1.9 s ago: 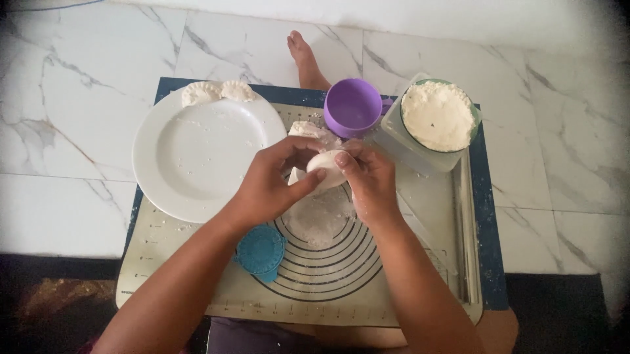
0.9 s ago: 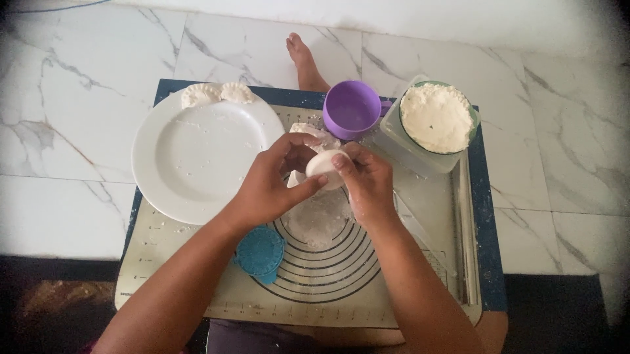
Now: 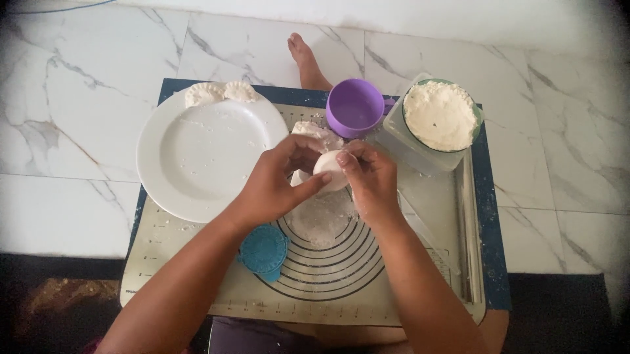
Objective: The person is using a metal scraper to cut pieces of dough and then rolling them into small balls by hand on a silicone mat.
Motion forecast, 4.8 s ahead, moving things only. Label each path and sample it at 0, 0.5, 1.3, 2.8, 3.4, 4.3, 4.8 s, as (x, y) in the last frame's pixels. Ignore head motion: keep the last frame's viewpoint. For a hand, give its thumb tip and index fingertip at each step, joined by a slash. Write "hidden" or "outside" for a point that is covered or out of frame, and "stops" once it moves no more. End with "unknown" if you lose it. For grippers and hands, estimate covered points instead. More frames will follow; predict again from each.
flat round dough disc: (331, 170) (334, 168) (333, 167) (330, 169) (334, 169) (340, 157) (358, 171)
left hand: (327, 181)/(324, 147) (324, 175)/(326, 150) (324, 175)/(324, 148) (323, 173)/(325, 155) (323, 179)/(322, 146) (303, 149)/(298, 120) (293, 142)/(289, 117)
right hand: (340, 154)/(340, 165) (346, 151)/(340, 155) (341, 149)/(336, 155) (328, 160)/(326, 153) (338, 156)/(338, 158) (356, 139)/(348, 128) (365, 170)/(366, 142)

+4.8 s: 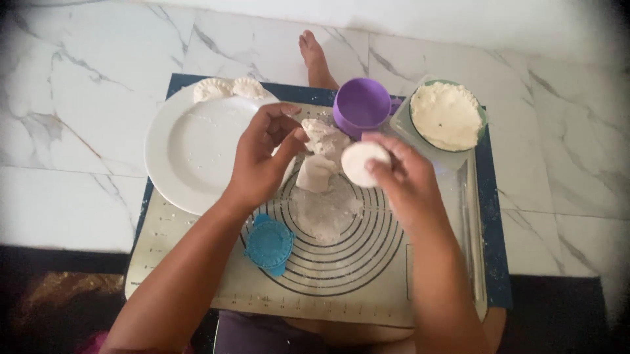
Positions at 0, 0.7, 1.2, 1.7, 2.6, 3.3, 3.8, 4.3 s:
flat round dough disc: (364, 163) (345, 237) stops
metal rolling pin: (474, 231) (468, 225) (522, 229) (361, 231) (358, 216) (363, 219) (368, 235) (379, 259)
blue dumpling mold: (269, 244) (269, 244) (253, 242) (235, 240) (200, 240) stops
left hand: (302, 134)/(298, 110) (298, 134)/(294, 115) (308, 255)/(305, 213) (243, 273)/(255, 237) (333, 245)/(339, 183) (335, 253)/(345, 199) (333, 276)/(350, 226) (335, 247)/(348, 218)
right hand: (369, 163)/(371, 137) (462, 237)/(492, 218) (512, 259)/(524, 239) (400, 264)/(386, 248) (394, 229)/(387, 210) (382, 225)/(378, 201) (381, 238)/(373, 208) (382, 261)/(382, 250)

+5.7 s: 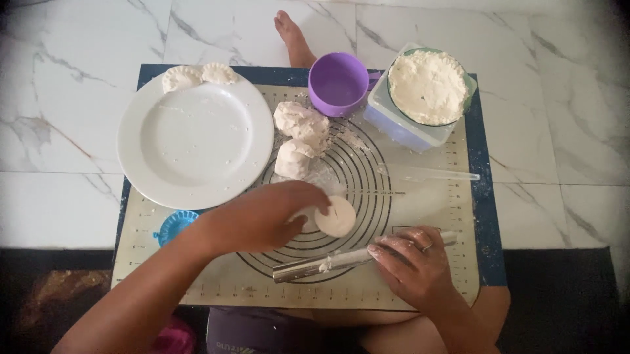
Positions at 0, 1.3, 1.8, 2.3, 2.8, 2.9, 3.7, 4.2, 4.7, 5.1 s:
metal rolling pin: (364, 256) (401, 221) (418, 224) (412, 230) (383, 226) (383, 226) (377, 225) (359, 206) (353, 196) (355, 207)
left hand: (295, 224)/(323, 213) (342, 226)/(349, 207) (349, 226)/(354, 216) (348, 215)/(346, 219) (297, 147)/(293, 141) (296, 148)/(294, 137) (295, 156)/(304, 140) (296, 181)/(304, 134) (334, 234)/(339, 171) (329, 244)/(341, 189)
right hand: (376, 253)/(371, 247) (404, 223)/(397, 215) (402, 221)/(394, 219) (399, 227)/(388, 225) (397, 221)/(388, 220) (393, 225)/(387, 223) (390, 227)/(385, 222) (381, 218)/(377, 194) (368, 209)/(365, 188) (357, 209)/(352, 182)

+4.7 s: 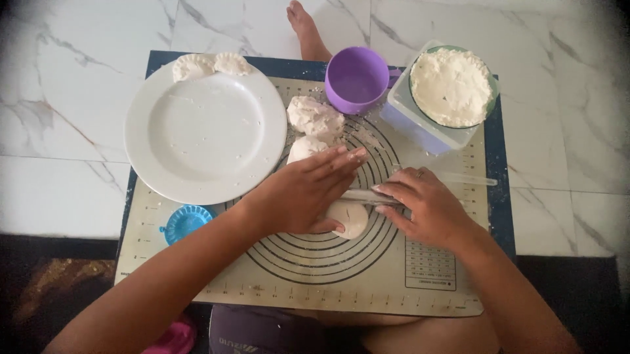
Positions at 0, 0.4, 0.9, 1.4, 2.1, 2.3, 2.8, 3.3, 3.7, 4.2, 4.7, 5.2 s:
flat round dough disc: (348, 219) (348, 219) (348, 219) (348, 219) (364, 231) (370, 233) (365, 249) stops
metal rolling pin: (366, 197) (368, 207) (370, 226) (373, 241) (379, 255) (379, 255) (387, 244) (402, 228) (405, 224) (409, 217) (410, 220) (417, 230)
left hand: (347, 234)/(354, 171) (342, 245)/(354, 189) (342, 278)/(354, 221) (338, 237)/(348, 207) (352, 212)/(360, 200) (352, 222)/(365, 212) (347, 255)/(350, 209) (378, 236)/(384, 213) (380, 226)/(387, 214) (377, 230)/(389, 202) (373, 222)/(386, 206) (362, 217)/(367, 216)
right hand: (381, 211)/(378, 189) (370, 210)/(365, 183) (376, 243)/(372, 210) (389, 255)/(374, 237) (394, 260)/(387, 248) (393, 261)/(387, 249) (404, 255)/(397, 235) (407, 238)/(405, 215) (412, 234)/(411, 214) (415, 230)/(411, 208) (414, 230)/(414, 212) (425, 238)/(424, 221)

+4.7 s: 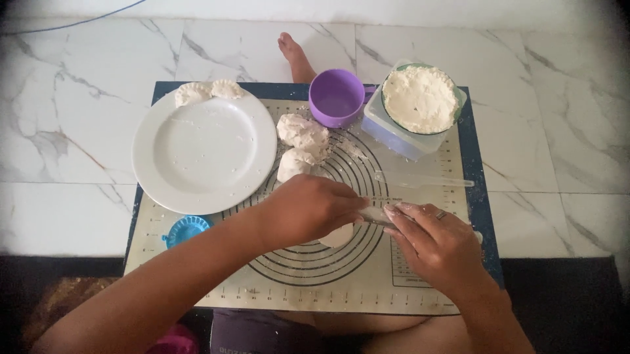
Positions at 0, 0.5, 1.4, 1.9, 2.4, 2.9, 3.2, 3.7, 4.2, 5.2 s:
metal rolling pin: (388, 216) (395, 224) (408, 200) (410, 197) (410, 199) (388, 206) (356, 187) (370, 198) (372, 181) (358, 206)
left hand: (353, 218)/(364, 203) (341, 213)/(346, 213) (304, 164)/(308, 151) (302, 172)/(307, 152) (298, 177)/(287, 124) (314, 189)/(312, 147) (366, 206)/(395, 196) (361, 190)/(354, 186) (294, 156)/(295, 148) (333, 242)/(346, 183)
right hand: (395, 226)/(393, 209) (405, 234)/(402, 218) (432, 229)/(438, 207) (434, 229)/(443, 210) (434, 229)/(441, 209) (416, 231)/(419, 207) (402, 215)/(395, 211) (402, 227)/(408, 209) (414, 212)/(422, 196) (382, 218)/(380, 200)

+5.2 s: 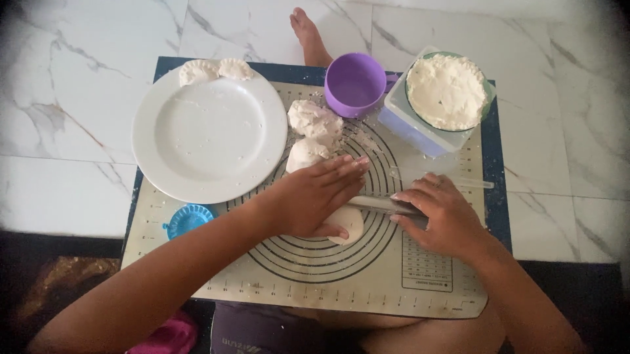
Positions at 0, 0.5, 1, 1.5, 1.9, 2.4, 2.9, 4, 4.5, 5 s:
metal rolling pin: (372, 204) (375, 220) (377, 235) (382, 260) (389, 262) (390, 259) (390, 259) (400, 245) (409, 243) (415, 243)
left hand: (346, 240)/(361, 178) (349, 257)/(366, 200) (341, 289)/(357, 231) (334, 224)/(339, 197) (339, 214)/(336, 209) (348, 208)/(340, 210) (358, 225)/(351, 208) (343, 269)/(356, 229) (372, 237)/(375, 218) (374, 224)/(373, 224)
right hand: (396, 217)/(395, 198) (388, 221)/(391, 188) (390, 251)/(389, 216) (398, 263)/(391, 253) (401, 265)/(395, 260) (404, 264)/(398, 258) (406, 264)/(397, 256) (414, 256)/(409, 238) (421, 254)/(419, 231) (422, 249)/(418, 230)

